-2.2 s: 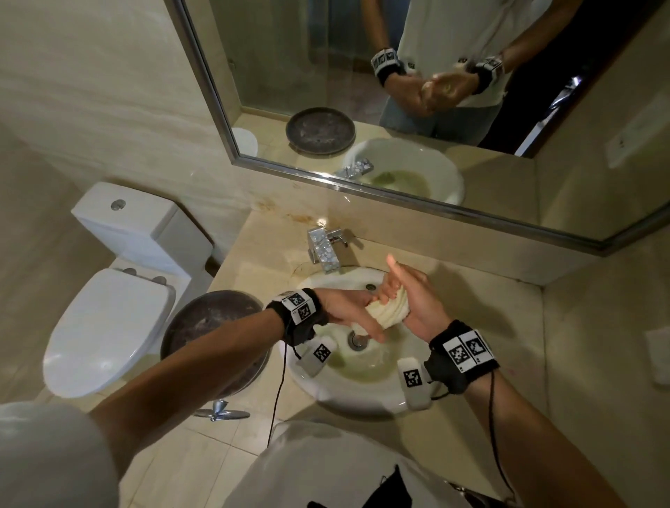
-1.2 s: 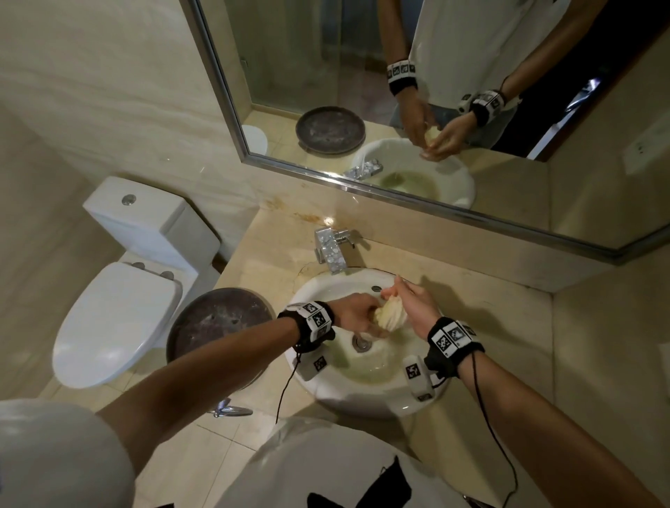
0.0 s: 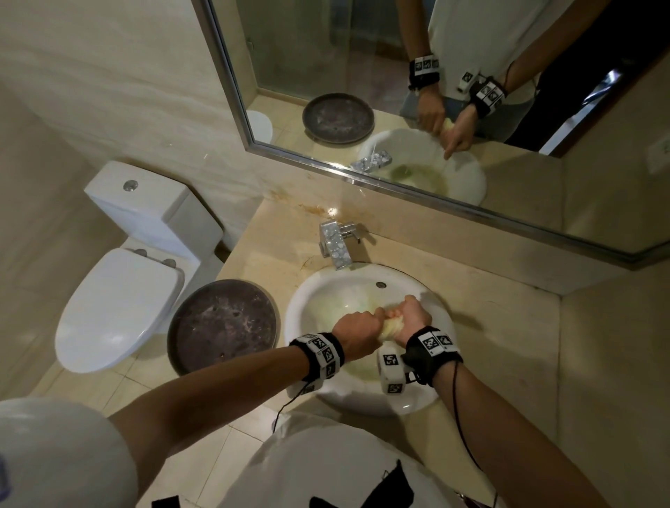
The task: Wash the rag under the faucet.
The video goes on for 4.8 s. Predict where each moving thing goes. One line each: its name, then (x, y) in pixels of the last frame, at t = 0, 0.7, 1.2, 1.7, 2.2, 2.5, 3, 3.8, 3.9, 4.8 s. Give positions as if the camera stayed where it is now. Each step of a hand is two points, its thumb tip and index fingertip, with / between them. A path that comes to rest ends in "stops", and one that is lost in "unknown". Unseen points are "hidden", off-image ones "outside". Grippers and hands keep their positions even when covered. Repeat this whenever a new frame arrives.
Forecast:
pale yellow rag: (392, 327) (377, 313) (389, 313) (391, 321) (378, 313) (378, 317) (384, 333) (364, 307) (364, 306) (346, 286)
left hand: (377, 333)/(376, 315) (379, 346)/(383, 342) (385, 333)/(380, 318) (373, 325)/(373, 311) (389, 338)/(394, 334) (385, 343)/(377, 342) (370, 338)/(365, 330) (355, 328)/(353, 303) (343, 323)/(353, 297) (362, 236)/(368, 233)
right hand: (403, 305)/(401, 310) (398, 264)/(413, 296) (408, 277)/(413, 292) (415, 307)/(403, 308) (393, 260)/(410, 290) (388, 270)/(406, 297) (404, 319)/(395, 318) (375, 286)/(362, 293) (362, 296)/(367, 293) (340, 289)/(352, 277)

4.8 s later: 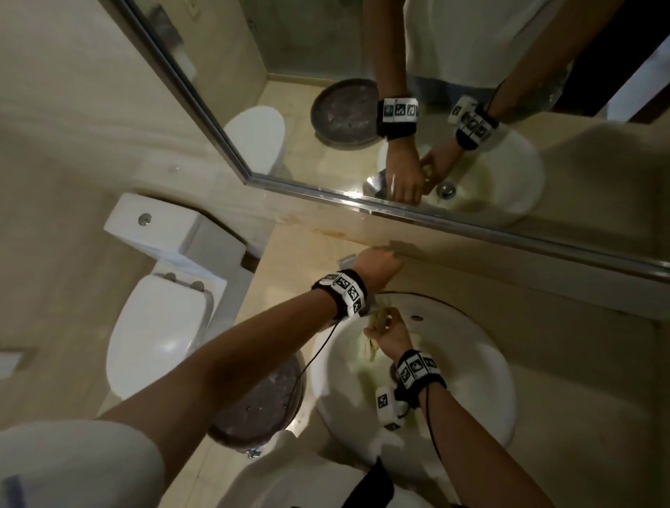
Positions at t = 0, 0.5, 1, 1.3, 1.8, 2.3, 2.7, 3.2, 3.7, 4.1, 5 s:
pale yellow rag: (374, 330) (360, 325) (372, 323) (374, 323) (377, 329) (381, 325) (365, 338) (379, 338) (368, 342) (377, 341) (375, 339)
left hand: (388, 274)/(395, 268) (348, 323)/(345, 332) (369, 325)/(370, 324) (370, 325)/(374, 327) (376, 320)/(383, 322) (377, 318)/(381, 322) (360, 319)/(365, 335) (376, 322)/(379, 321) (366, 343)/(369, 343) (372, 330)/(377, 334) (364, 328)/(375, 336)
right hand: (368, 335)/(380, 318) (361, 330)/(364, 306) (373, 331)/(374, 315) (367, 319)/(370, 318) (382, 306)/(376, 320) (384, 314)/(378, 319) (371, 315)/(366, 318) (380, 320)/(393, 326) (375, 339)/(372, 332) (382, 326)/(388, 333) (377, 324)/(377, 332)

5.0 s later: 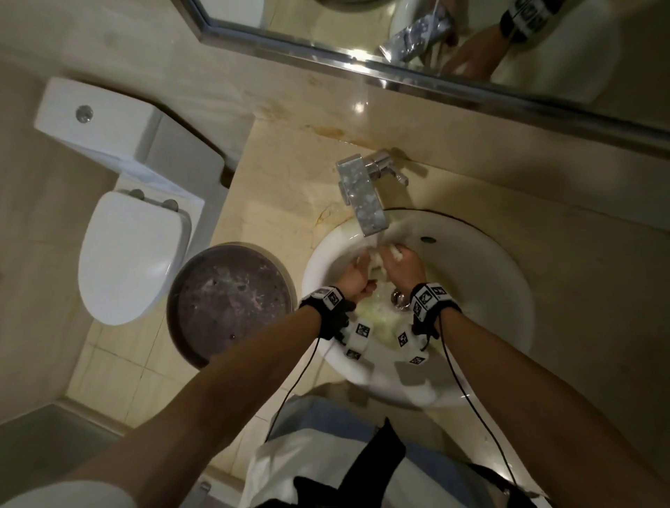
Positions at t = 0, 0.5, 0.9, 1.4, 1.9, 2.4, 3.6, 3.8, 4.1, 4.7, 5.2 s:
left hand: (366, 250)/(377, 260) (366, 248)/(378, 255) (370, 253)/(375, 252) (374, 275)/(376, 265) (374, 264)/(378, 263) (370, 266)/(375, 268) (390, 262)/(385, 261) (382, 262)/(380, 260) (372, 246)/(383, 261) (362, 247)/(381, 266) (383, 278)/(386, 261)
right hand: (382, 245)/(381, 255) (386, 243)/(384, 251) (391, 256)/(389, 261) (396, 268)/(392, 261) (396, 238)/(389, 261) (371, 268)/(384, 257) (392, 246)/(388, 251) (386, 246)/(385, 250) (393, 255)/(398, 246) (383, 241)/(373, 248) (386, 242)/(402, 250)

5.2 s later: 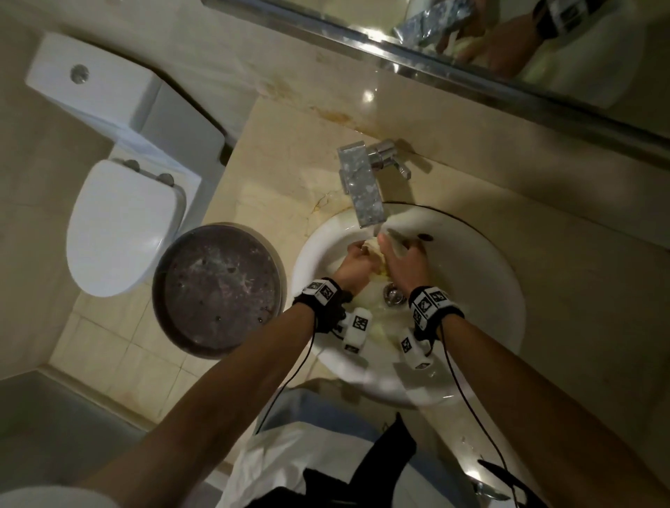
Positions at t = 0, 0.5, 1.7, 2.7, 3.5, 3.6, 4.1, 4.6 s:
left hand: (376, 272)/(381, 255) (376, 256)/(372, 252) (376, 243)/(377, 250) (369, 238)/(375, 245) (373, 271)/(386, 261) (371, 268)/(377, 262) (365, 236)/(388, 259) (370, 235)/(386, 258)
right hand: (383, 236)/(398, 245) (391, 236)/(384, 244) (388, 235)/(382, 254) (384, 240)/(380, 242) (384, 245)/(392, 251) (381, 245)/(383, 252) (378, 234)/(375, 244) (385, 237)/(381, 249)

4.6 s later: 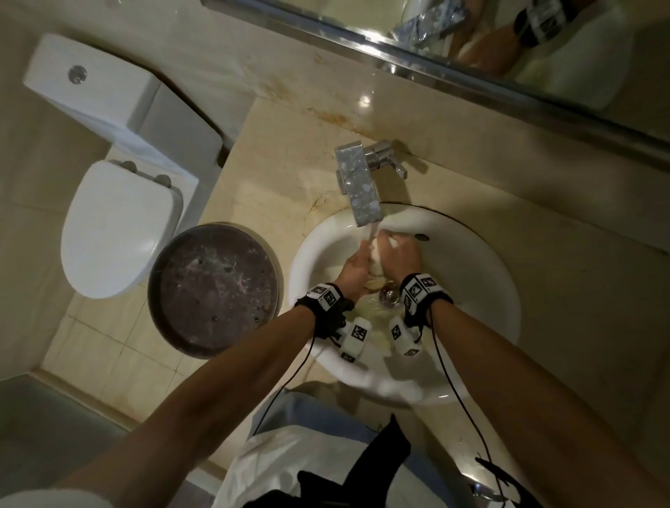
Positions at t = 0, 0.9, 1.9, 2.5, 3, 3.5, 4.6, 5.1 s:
pale yellow rag: (377, 262) (377, 256) (368, 251) (380, 260) (373, 249) (369, 247) (441, 272) (464, 273)
left hand: (366, 235)/(382, 258) (366, 230)/(377, 266) (361, 241)/(365, 246) (367, 261)/(364, 257) (363, 241)/(369, 246) (366, 243)/(372, 248) (399, 211)/(415, 180) (444, 237)/(435, 217)
right hand: (381, 236)/(378, 249) (386, 240)/(387, 237) (382, 234)/(369, 245) (388, 239)/(377, 258) (374, 231)/(372, 242) (368, 233)/(371, 248) (445, 259)/(457, 257) (464, 261)/(482, 253)

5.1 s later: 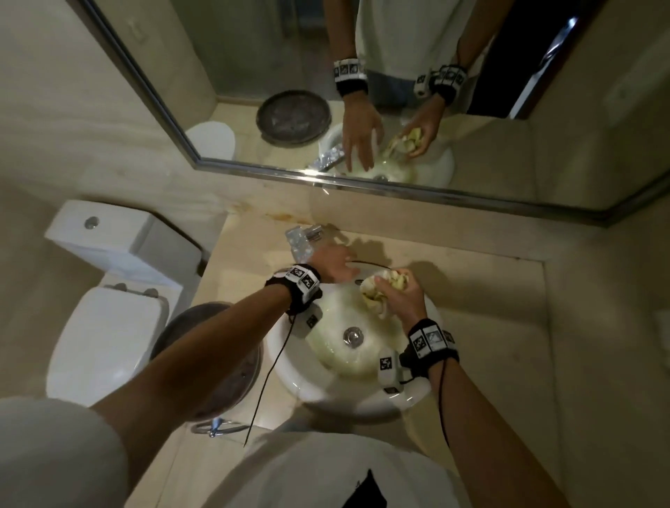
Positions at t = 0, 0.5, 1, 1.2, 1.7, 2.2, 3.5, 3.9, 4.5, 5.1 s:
pale yellow rag: (380, 289) (361, 299) (372, 291) (373, 297) (370, 297) (378, 305) (368, 318) (371, 318) (352, 287) (356, 316)
left hand: (359, 267)/(354, 259) (361, 279)/(358, 286) (371, 264)/(367, 270) (376, 264)/(360, 282) (367, 254)/(346, 280) (357, 266)/(365, 281) (373, 343)/(368, 333) (373, 340)/(364, 306) (357, 322)/(357, 317) (359, 344)/(354, 331)
right hand: (375, 280)/(388, 275) (364, 286)/(372, 280) (391, 265)/(377, 279) (393, 264)/(387, 261) (382, 269)/(375, 254) (370, 265)/(380, 271) (361, 287)/(369, 298) (373, 284)/(370, 299) (330, 294)/(337, 283) (348, 295)/(366, 294)

